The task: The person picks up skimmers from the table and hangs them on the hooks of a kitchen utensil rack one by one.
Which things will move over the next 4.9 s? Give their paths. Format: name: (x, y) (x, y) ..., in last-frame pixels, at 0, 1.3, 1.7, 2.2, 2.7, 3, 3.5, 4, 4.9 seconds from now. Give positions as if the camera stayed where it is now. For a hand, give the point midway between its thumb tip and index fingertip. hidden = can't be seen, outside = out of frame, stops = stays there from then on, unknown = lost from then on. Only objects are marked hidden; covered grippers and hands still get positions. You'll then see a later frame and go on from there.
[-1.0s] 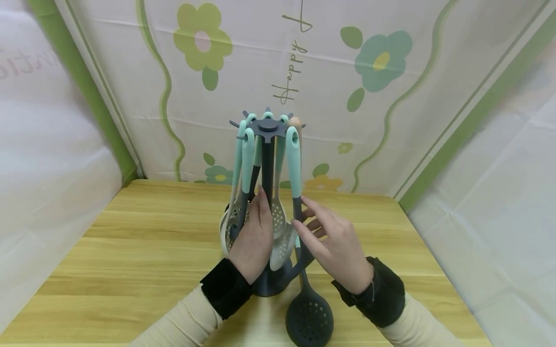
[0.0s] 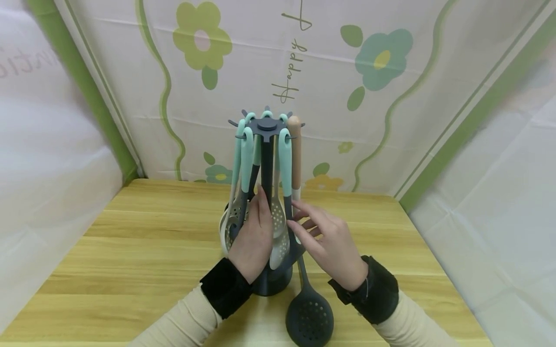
right hand: (290, 218) (304, 224) (305, 233) (302, 246) (300, 261) (299, 266) stops

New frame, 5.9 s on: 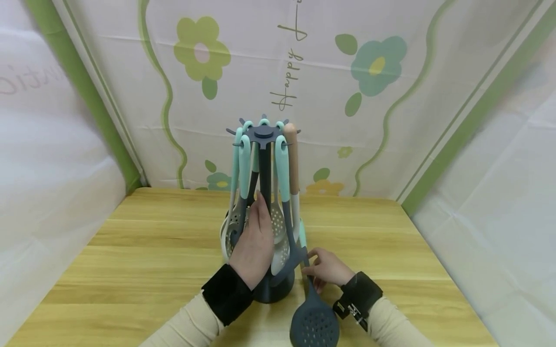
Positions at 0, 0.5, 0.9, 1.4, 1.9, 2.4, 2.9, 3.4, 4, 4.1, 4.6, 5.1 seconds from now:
dark gray skimmer with mint handle: (310, 281) (312, 276) (314, 273) (315, 268) (316, 263) (318, 254) (318, 245) (317, 240) (315, 239) (314, 239) (310, 241) (304, 241)
right hand: (303, 268) (307, 261) (309, 256) (310, 252) (311, 248) (314, 243) (315, 239) (313, 237) (310, 242) (310, 243) (307, 248) (302, 248)

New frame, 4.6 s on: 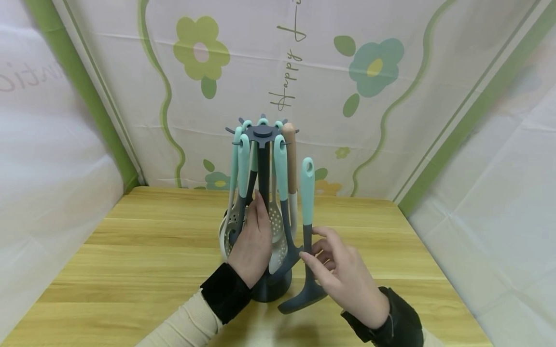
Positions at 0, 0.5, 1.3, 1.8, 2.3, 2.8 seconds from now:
dark gray skimmer with mint handle: (308, 240) (302, 239) (289, 236) (283, 233) (276, 230) (270, 226)
left hand: (261, 211) (262, 211) (262, 213) (260, 220) (259, 228) (256, 234)
right hand: (305, 246) (300, 247) (286, 244) (281, 243) (274, 239) (266, 234)

